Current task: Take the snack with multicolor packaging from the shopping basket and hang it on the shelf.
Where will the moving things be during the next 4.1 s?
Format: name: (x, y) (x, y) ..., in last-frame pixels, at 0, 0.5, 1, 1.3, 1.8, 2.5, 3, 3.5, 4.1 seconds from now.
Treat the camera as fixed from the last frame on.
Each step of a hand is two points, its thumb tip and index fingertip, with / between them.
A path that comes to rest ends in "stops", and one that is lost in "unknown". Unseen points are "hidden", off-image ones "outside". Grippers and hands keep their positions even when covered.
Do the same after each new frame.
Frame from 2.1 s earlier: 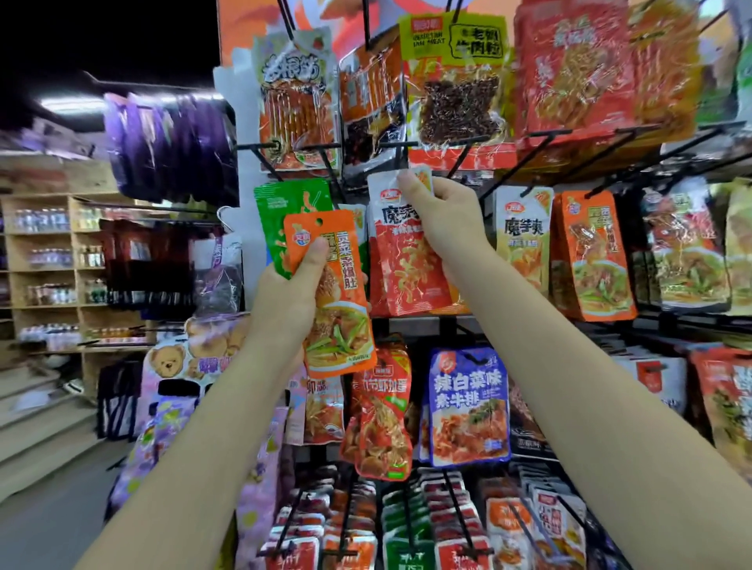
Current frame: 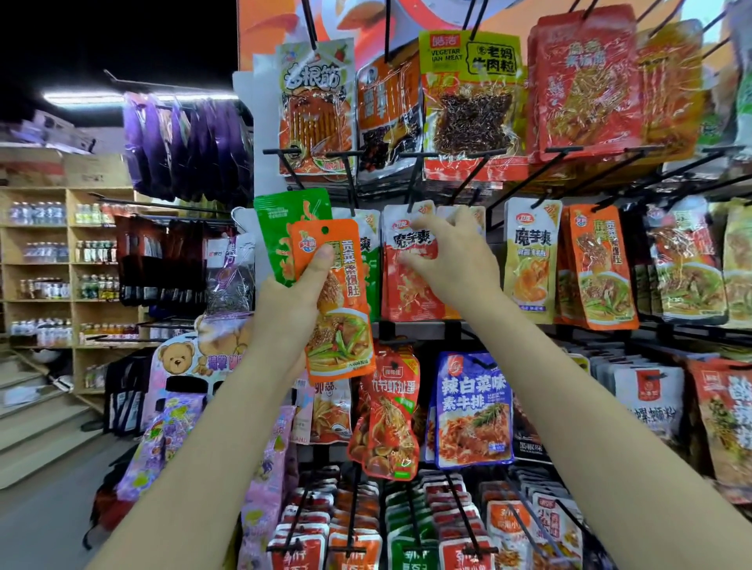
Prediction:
orange snack packet: hidden (480, 281) (626, 259) (625, 259) (595, 264) (602, 268) stops
green and white konjac snack packet: hidden hidden (528, 277) (530, 275) (541, 276) (515, 258) (383, 276) (351, 250) (353, 261)
right hand: (400, 247)/(416, 220) (461, 278)/(469, 243) (640, 196)/(615, 234) (626, 196)/(622, 234) (585, 251)/(610, 219) (565, 242)/(602, 226) (404, 212)/(409, 226) (354, 181)/(355, 201) (363, 204)/(369, 212)

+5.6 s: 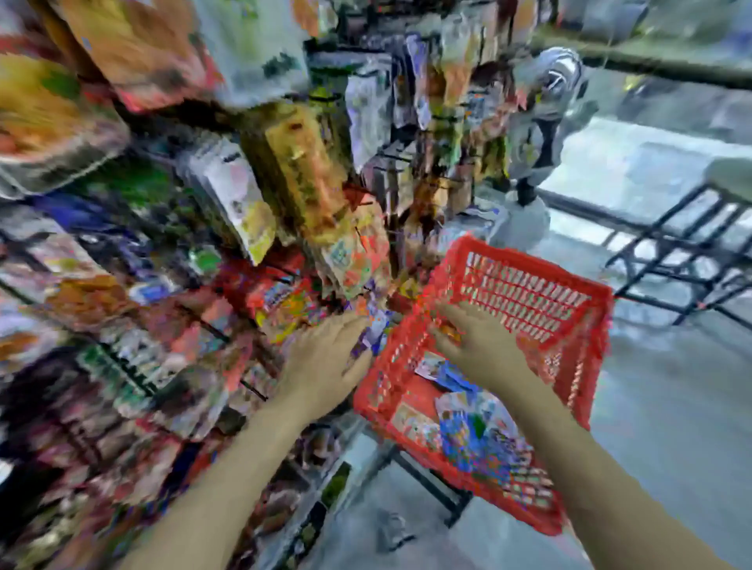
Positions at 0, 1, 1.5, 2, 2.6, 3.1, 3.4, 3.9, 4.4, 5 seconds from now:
red and white konjac snack packet: hidden (425, 434) (472, 372) (472, 367) (495, 341) (440, 373) (439, 371) (447, 392) (459, 359) (512, 288)
blue and white konjac snack packet: hidden hidden hidden hidden hidden hidden hidden hidden (478, 362) (530, 307)
left hand: (365, 347)/(358, 322) (428, 430)/(396, 351) (452, 365)/(425, 309) (437, 370)/(425, 323) (437, 372)/(425, 323) (431, 378)/(419, 329) (430, 380)/(418, 330) (431, 380)/(417, 332) (430, 380)/(415, 332) (428, 342)/(426, 349)
right hand: (423, 327)/(428, 317) (422, 438)/(439, 434) (468, 350)/(475, 353) (465, 366)/(498, 359) (494, 349)/(495, 353) (438, 374)/(465, 376) (432, 370)/(444, 374) (444, 395)/(456, 362) (451, 359)/(472, 333) (499, 288)/(517, 280)

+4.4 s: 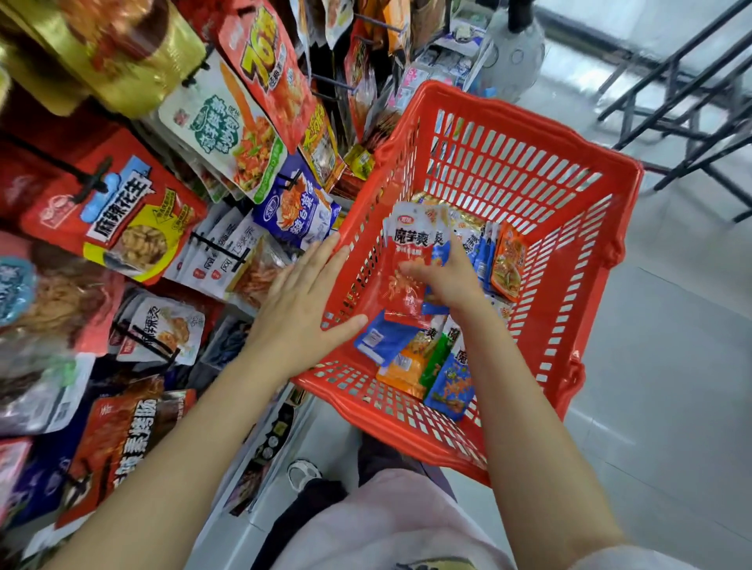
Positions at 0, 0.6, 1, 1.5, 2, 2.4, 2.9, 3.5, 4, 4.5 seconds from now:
red and white konjac snack packet: (412, 264) (493, 165) (408, 215) (372, 225) (206, 213) hidden hidden hidden hidden hidden
blue and white konjac snack packet: (437, 268) (522, 199) (436, 246) (406, 248) (228, 304) hidden hidden hidden hidden hidden
red and white konjac snack packet: hidden hidden hidden (352, 261) (183, 331) hidden hidden hidden hidden hidden
left hand: (366, 312)/(343, 241) (356, 267)/(352, 280) (305, 215)/(334, 215) (347, 206)/(380, 213) (186, 211)/(226, 204) unknown
right hand: (401, 267)/(430, 227) (474, 170)/(504, 146) (405, 209)/(440, 188) (363, 232)/(369, 197) (157, 264)/(162, 190) unknown

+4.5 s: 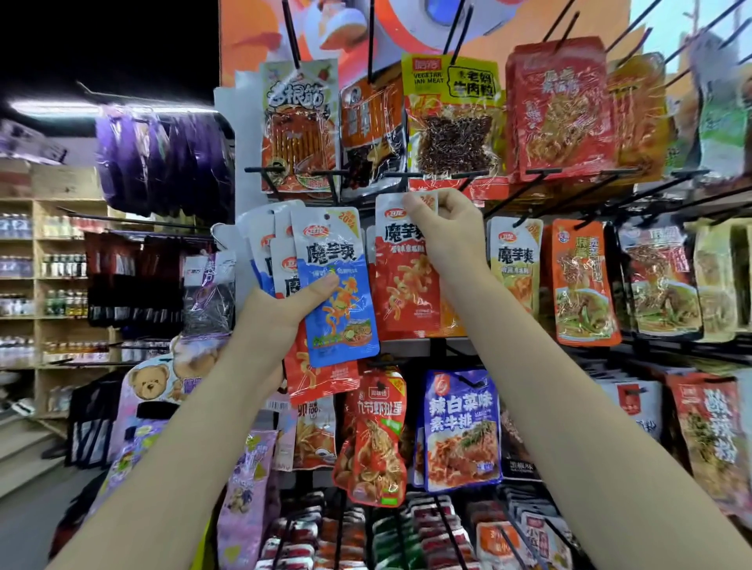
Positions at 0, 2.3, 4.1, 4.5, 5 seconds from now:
red and white konjac snack packet: (408, 264) (390, 272) hidden hidden hidden
blue and white konjac snack packet: (335, 286) (294, 283) hidden hidden hidden
red and white konjac snack packet: (301, 323) (183, 339) (327, 298) (390, 282) (400, 269)
red and white konjac snack packet: hidden (235, 280) (317, 282) (326, 278) (330, 282)
blue and white konjac snack packet: hidden hidden (269, 290) (279, 297) (285, 297)
left hand: (335, 281)/(332, 271) (226, 292)/(227, 274) (327, 291)/(325, 272) (332, 292)/(334, 282) (334, 296)/(333, 278)
right hand: (404, 191)/(412, 210) (278, 212)/(283, 240) (337, 271)/(362, 248) (393, 208)/(408, 256) (395, 200)/(391, 216)

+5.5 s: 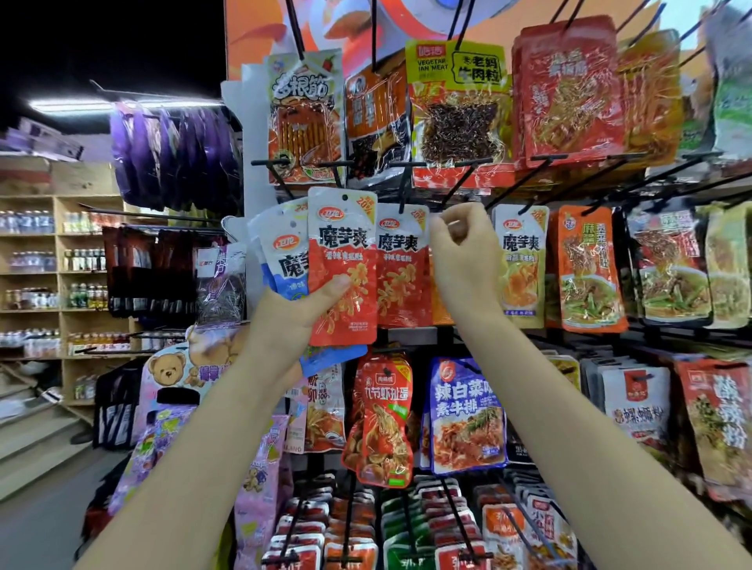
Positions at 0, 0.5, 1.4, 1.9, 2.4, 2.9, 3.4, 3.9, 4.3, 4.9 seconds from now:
red and white konjac snack packet: (343, 266) (414, 281) (398, 266) (412, 259) stops
blue and white konjac snack packet: (294, 288) (306, 296) (335, 288) (377, 293) (339, 283) (296, 255) stops
blue and white konjac snack packet: hidden (272, 273) (283, 280) (330, 281) (237, 302) (212, 301) (210, 298) (210, 296) (217, 297) (237, 272)
left hand: (351, 281)/(347, 264) (320, 278)/(340, 296) (354, 275)/(349, 294) (408, 288)/(388, 291) (251, 266)/(250, 307) (221, 271)/(229, 299) (221, 270)/(227, 297) (220, 261)/(232, 291) (221, 266)/(233, 291) (246, 251)/(253, 271)
right hand: (431, 211)/(433, 223) (410, 234)/(414, 227) (412, 199)/(417, 221) (390, 246)/(392, 266) (331, 222)/(334, 247) (283, 191)/(292, 217) (276, 187)/(291, 200) (276, 192)/(289, 219) (284, 195)/(285, 210) (286, 194)/(292, 225)

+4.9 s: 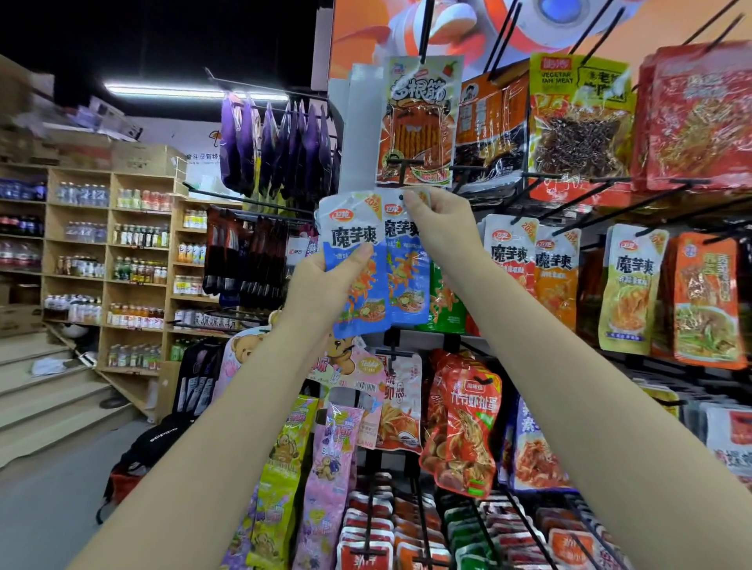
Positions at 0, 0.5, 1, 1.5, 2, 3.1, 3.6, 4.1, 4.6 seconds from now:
blue and white konjac snack packet: (357, 264) (411, 258) (406, 257) (404, 261) (402, 261) hidden hidden hidden hidden
blue and white konjac snack packet: (335, 261) (368, 219) (367, 218) (382, 217) (377, 216) (393, 269) (404, 256) (402, 256) (392, 264)
left hand: (370, 245)/(371, 265) (389, 207)/(382, 206) (390, 201)/(378, 210) (403, 205)/(380, 202) (399, 198)/(383, 206) (396, 233)/(397, 219) (396, 198)/(397, 203) (396, 201)/(396, 205) (395, 204)/(396, 210)
right hand: (407, 193)/(411, 223) (408, 187)/(408, 220) (412, 192)/(413, 225) (411, 197)/(409, 223) (404, 194)/(395, 210) (396, 208)/(407, 229) (403, 195)/(396, 207) (411, 194)/(401, 208) (413, 205)/(409, 230)

